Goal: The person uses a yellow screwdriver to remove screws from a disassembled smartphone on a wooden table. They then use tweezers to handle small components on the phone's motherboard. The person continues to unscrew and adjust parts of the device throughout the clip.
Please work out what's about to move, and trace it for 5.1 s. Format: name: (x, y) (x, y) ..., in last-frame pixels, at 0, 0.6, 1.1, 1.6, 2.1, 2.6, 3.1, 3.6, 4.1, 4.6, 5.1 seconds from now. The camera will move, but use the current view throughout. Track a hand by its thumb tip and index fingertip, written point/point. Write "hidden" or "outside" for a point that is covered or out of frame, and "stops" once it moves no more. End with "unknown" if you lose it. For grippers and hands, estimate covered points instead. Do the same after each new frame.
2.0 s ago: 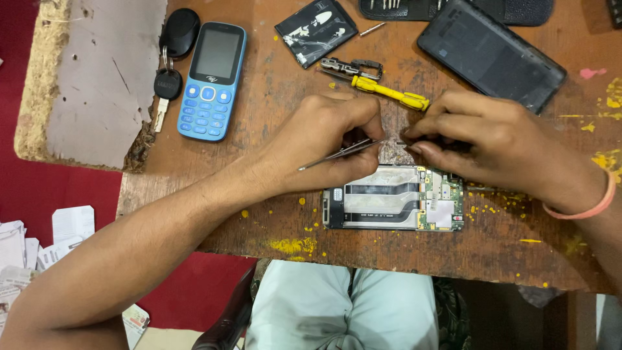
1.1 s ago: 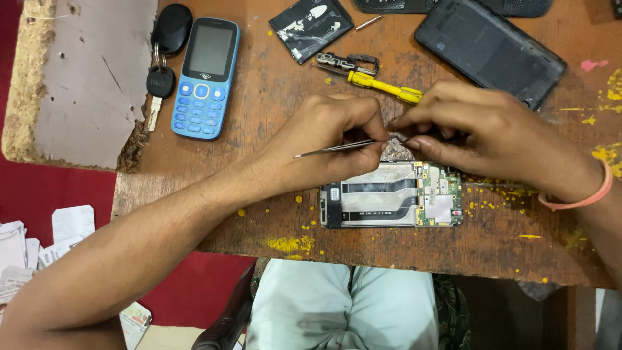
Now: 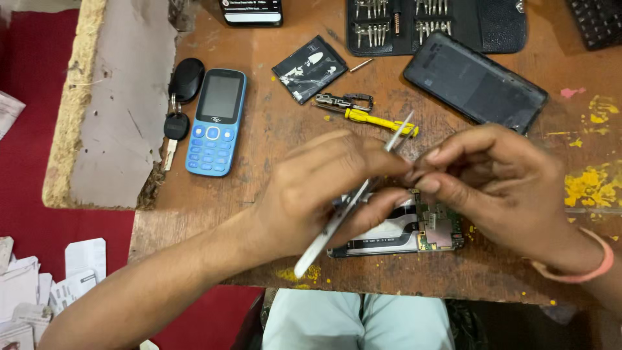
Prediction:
metal tweezers: (352, 202) (354, 193) (361, 191) (354, 191) (348, 190) (359, 197) (351, 190) (349, 184) (339, 172) (334, 175) (332, 173)
tiny dark phone component: (411, 178) (417, 182) (422, 184) (421, 183) (414, 184) (412, 177) (405, 166) (404, 169) (399, 167) stops
left hand: (401, 199)/(397, 171) (396, 196)/(415, 171) (403, 198)/(413, 179) (403, 200)/(412, 188) (394, 196)/(409, 186) (399, 191)/(410, 166) (393, 178)/(402, 159) (388, 183)/(396, 168) (383, 174)/(394, 165) (384, 181)/(395, 176) (382, 179)/(395, 174)
right hand: (436, 178)/(434, 157) (436, 188)/(440, 157) (437, 191)/(440, 171) (431, 207)/(436, 182) (440, 221)/(422, 184) (423, 187)/(417, 177) (417, 174)/(407, 171) (420, 171)/(405, 176) (413, 175)/(398, 177) (410, 182)/(412, 163) (410, 181)/(414, 165)

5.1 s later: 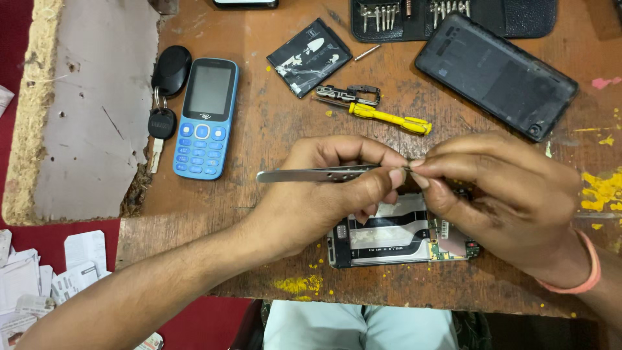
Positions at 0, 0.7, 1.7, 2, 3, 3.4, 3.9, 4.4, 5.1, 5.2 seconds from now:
left hand: (389, 183)/(404, 174) (394, 186)/(405, 177) (392, 184)/(403, 175) (391, 179)/(401, 167) (388, 179)/(395, 169) (386, 178)/(398, 161) (385, 178)/(396, 163) (386, 175)/(395, 162) (386, 171)/(399, 155) (387, 170)/(399, 154)
right hand: (421, 183)/(426, 165) (421, 183)/(425, 166) (420, 176)/(418, 162) (425, 177)/(413, 161) (422, 179)/(406, 163) (425, 171)/(404, 171) (423, 173)/(404, 169) (420, 174)/(401, 171) (426, 164)/(406, 174) (425, 162)/(407, 174)

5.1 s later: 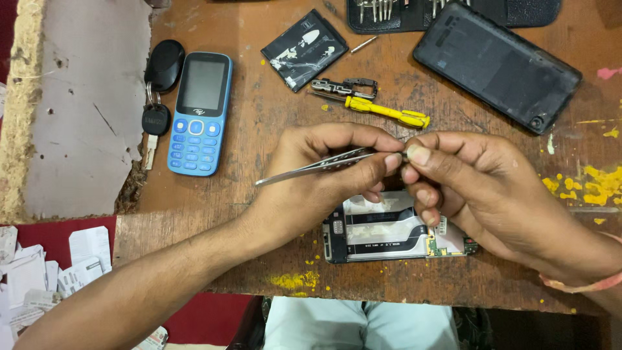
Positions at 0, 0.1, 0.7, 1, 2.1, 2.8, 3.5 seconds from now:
metal tweezers: (330, 163) (331, 163) (333, 166) (335, 164) (331, 164) (329, 164) (336, 188)
left hand: (385, 164)/(398, 147) (385, 163)/(399, 146) (387, 163)/(399, 148) (386, 165)/(398, 150) (389, 168)/(401, 153) (389, 164)/(405, 157) (393, 167)/(396, 151)
right hand: (426, 156)/(406, 167) (425, 154)/(407, 166) (424, 164)/(406, 156) (421, 166)/(403, 159) (422, 169)/(410, 153) (424, 167)/(409, 155) (428, 169)/(415, 148)

